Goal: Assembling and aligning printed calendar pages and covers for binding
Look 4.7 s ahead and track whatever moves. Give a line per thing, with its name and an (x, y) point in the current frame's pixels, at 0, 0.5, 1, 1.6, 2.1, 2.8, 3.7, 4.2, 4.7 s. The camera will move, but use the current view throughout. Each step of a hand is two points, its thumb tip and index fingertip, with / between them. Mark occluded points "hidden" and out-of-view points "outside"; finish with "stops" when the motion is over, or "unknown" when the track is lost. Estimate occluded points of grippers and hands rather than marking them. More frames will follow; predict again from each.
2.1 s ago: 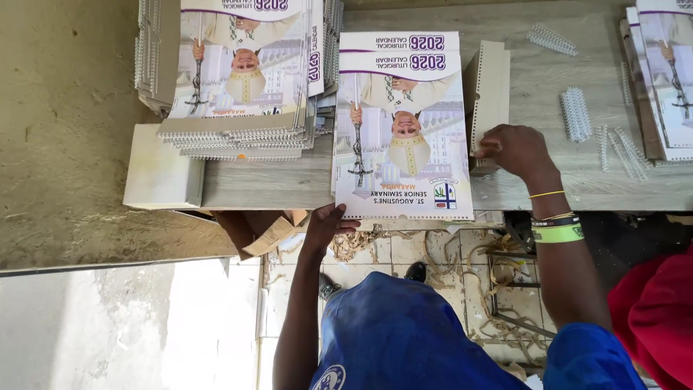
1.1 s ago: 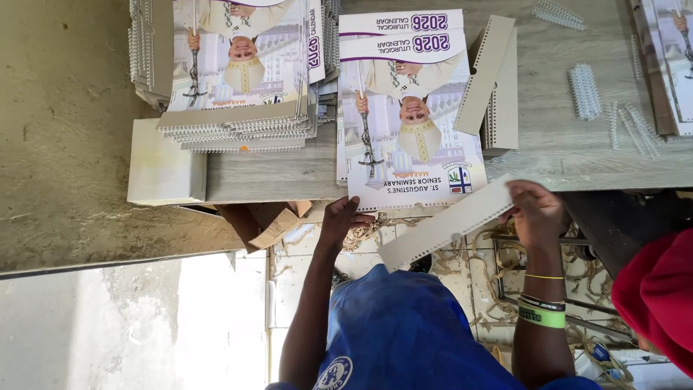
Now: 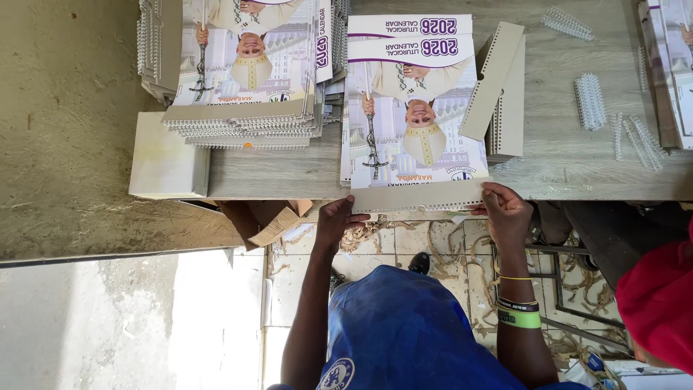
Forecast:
left hand: (351, 198)/(360, 204) (349, 201)/(356, 206) (352, 199)/(360, 204) (354, 196)/(364, 202) (354, 196)/(365, 202) (370, 207)/(366, 202) (380, 211)/(375, 206) (382, 205)/(377, 206) (387, 204)/(392, 212)
right hand: (488, 192)/(485, 185) (523, 136)/(533, 129) (515, 159)/(513, 152) (377, 215)/(372, 212) (374, 214)/(375, 216) (373, 216)/(372, 231) (420, 202)/(421, 218) (418, 198)/(412, 217) (539, 142)/(545, 137)

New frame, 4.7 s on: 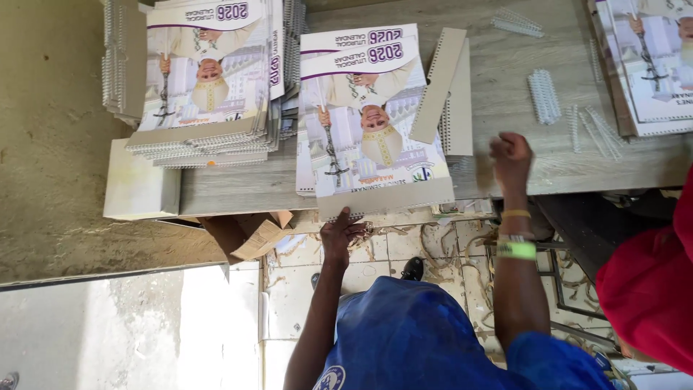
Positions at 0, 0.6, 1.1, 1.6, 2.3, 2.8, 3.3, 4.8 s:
white binding wire: hidden (481, 130) (481, 132) (574, 63) (478, 115) (476, 113) (486, 111) (427, 206)
left hand: (347, 209)/(354, 217) (345, 212)/(350, 220) (347, 211)/(353, 219) (346, 210)/(352, 218) (342, 209)/(347, 221) (343, 210)/(347, 217) (342, 210)/(347, 218) (377, 203)/(385, 209)
right hand: (494, 139)/(500, 134) (477, 135)/(496, 133) (470, 146)/(490, 135) (568, 70)/(568, 75) (492, 116)/(503, 112) (482, 118)/(487, 114) (511, 105)/(507, 97) (407, 212)/(406, 209)

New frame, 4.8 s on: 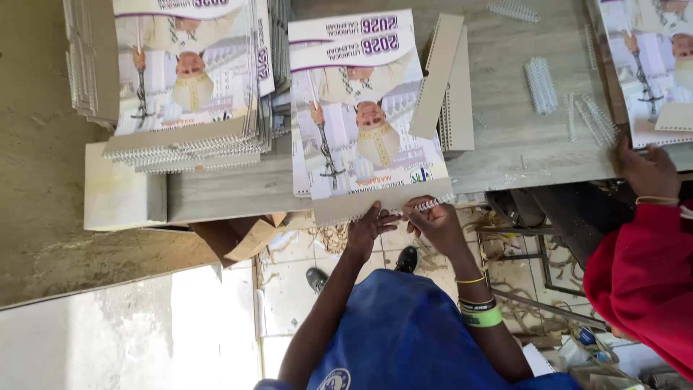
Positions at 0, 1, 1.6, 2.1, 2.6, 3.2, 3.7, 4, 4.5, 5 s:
2026 liturgical calendar: (366, 124) (368, 124) (363, 123) (363, 125) (365, 125) (356, 97) (347, 162) (356, 179) (136, 26) (177, 65)
perforated cardboard strip: (382, 202) (380, 199) (375, 197) (375, 198) (377, 199) (348, 125) (336, 240) (345, 265) (128, 104) (172, 133)
white binding wire: (342, 222) (342, 217) (337, 216) (338, 219) (340, 219) (310, 179) (275, 250) (285, 271) (66, 129) (131, 145)
white binding wire: (429, 205) (419, 206) (418, 202) (419, 204) (420, 205) (396, 104) (384, 263) (384, 290) (201, 121) (215, 136)
left hand: (377, 203)/(385, 209) (399, 215)/(393, 217) (396, 207)/(395, 214) (401, 205)/(397, 215) (399, 207)/(399, 212) (301, 179)/(313, 190) (279, 241)/(276, 257) (277, 267)/(280, 263) (79, 122)/(74, 141) (105, 144)/(99, 156)
right hand: (409, 213)/(408, 210) (406, 201)/(408, 217) (427, 199)/(425, 197) (427, 197)/(429, 202) (431, 190)/(426, 205) (373, 102)/(372, 134) (377, 253)/(382, 251) (384, 279)/(369, 300) (192, 108)/(199, 127) (327, 73)/(327, 47)

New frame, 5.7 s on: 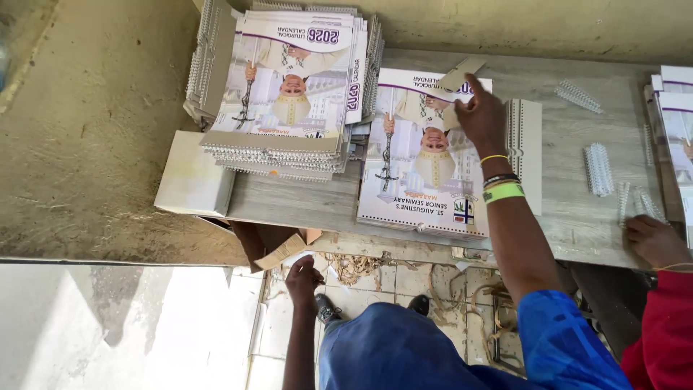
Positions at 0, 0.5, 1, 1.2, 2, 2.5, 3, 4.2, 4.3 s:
perforated cardboard strip: (459, 75) (512, 79) (549, 165) (536, 171) stops
2026 liturgical calendar: (427, 149) (427, 149) (433, 154) (432, 150) (432, 152) (432, 148) (476, 177) (433, 192) (431, 197)
left hand: (310, 260)/(311, 258) (399, 233)/(398, 228) (440, 231)/(442, 220) (435, 223)/(439, 218) (437, 215)/(437, 212) (434, 218)/(438, 213) (393, 197)/(376, 177) (384, 215)/(368, 228) (378, 227)/(366, 240)
right hand: (459, 102)/(464, 78) (561, 105)/(555, 101) (555, 214)/(554, 208) (559, 222)/(554, 215) (496, 244)/(489, 243) (519, 180)/(467, 172) (531, 213)/(529, 193) (489, 229)/(481, 224) (484, 232)/(477, 224)

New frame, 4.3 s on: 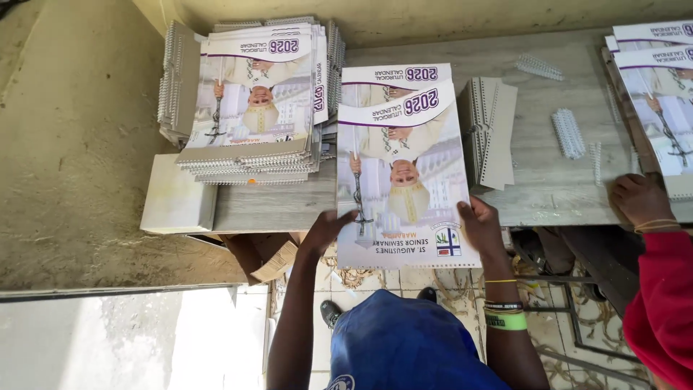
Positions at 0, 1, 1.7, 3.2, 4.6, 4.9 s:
perforated cardboard strip: (499, 136) (506, 130) (426, 191) (417, 230) stops
2026 liturgical calendar: (405, 177) (399, 168) (404, 159) stops
left hand: (357, 212)/(347, 227) (349, 238)/(357, 246) (360, 231)/(369, 239) (352, 240)/(358, 246) (364, 239)/(368, 240) (368, 237)/(372, 236)
right hand: (461, 203)/(454, 196) (511, 175)/(498, 166) (486, 212)/(482, 208) (524, 158)/(528, 148) (368, 244)/(374, 245) (376, 258)/(379, 265)

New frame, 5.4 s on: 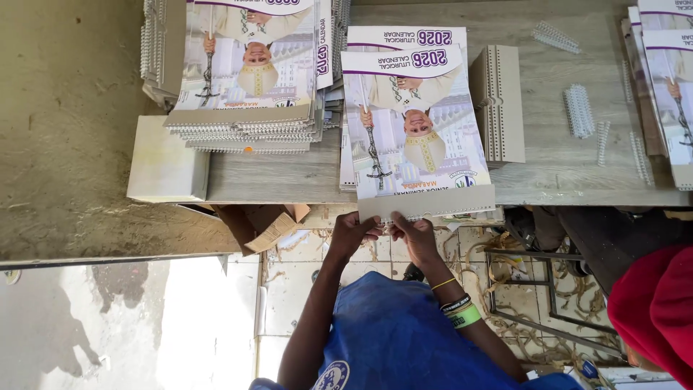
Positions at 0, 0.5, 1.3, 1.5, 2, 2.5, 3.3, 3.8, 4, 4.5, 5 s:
white binding wire: (388, 220) (391, 215) (379, 214) (379, 217) (380, 214) (382, 216) (375, 219) (375, 219) (376, 220) (373, 215) (375, 211)
white binding wire: hidden hidden (633, 143) (629, 149) (525, 132) (521, 127) (462, 218) (455, 216) (455, 218) (454, 216) (454, 212)
left hand: (379, 216)/(378, 219) (377, 210)/(372, 202) (382, 214)/(387, 216) (379, 214)/(384, 215) (380, 213)/(385, 215) (385, 213)/(390, 221) (407, 212)/(417, 214) (416, 208)/(420, 212) (416, 208)/(420, 213) (428, 215)/(423, 217) (430, 214)/(422, 216)
right hand: (396, 212)/(397, 224) (420, 201)/(421, 220) (628, 160)/(643, 153) (630, 162)/(631, 162) (538, 146)/(542, 135) (522, 126)/(525, 121) (445, 216)/(439, 213) (440, 213)/(437, 212) (440, 214)/(436, 212) (457, 208)/(461, 217) (444, 206)/(443, 217)

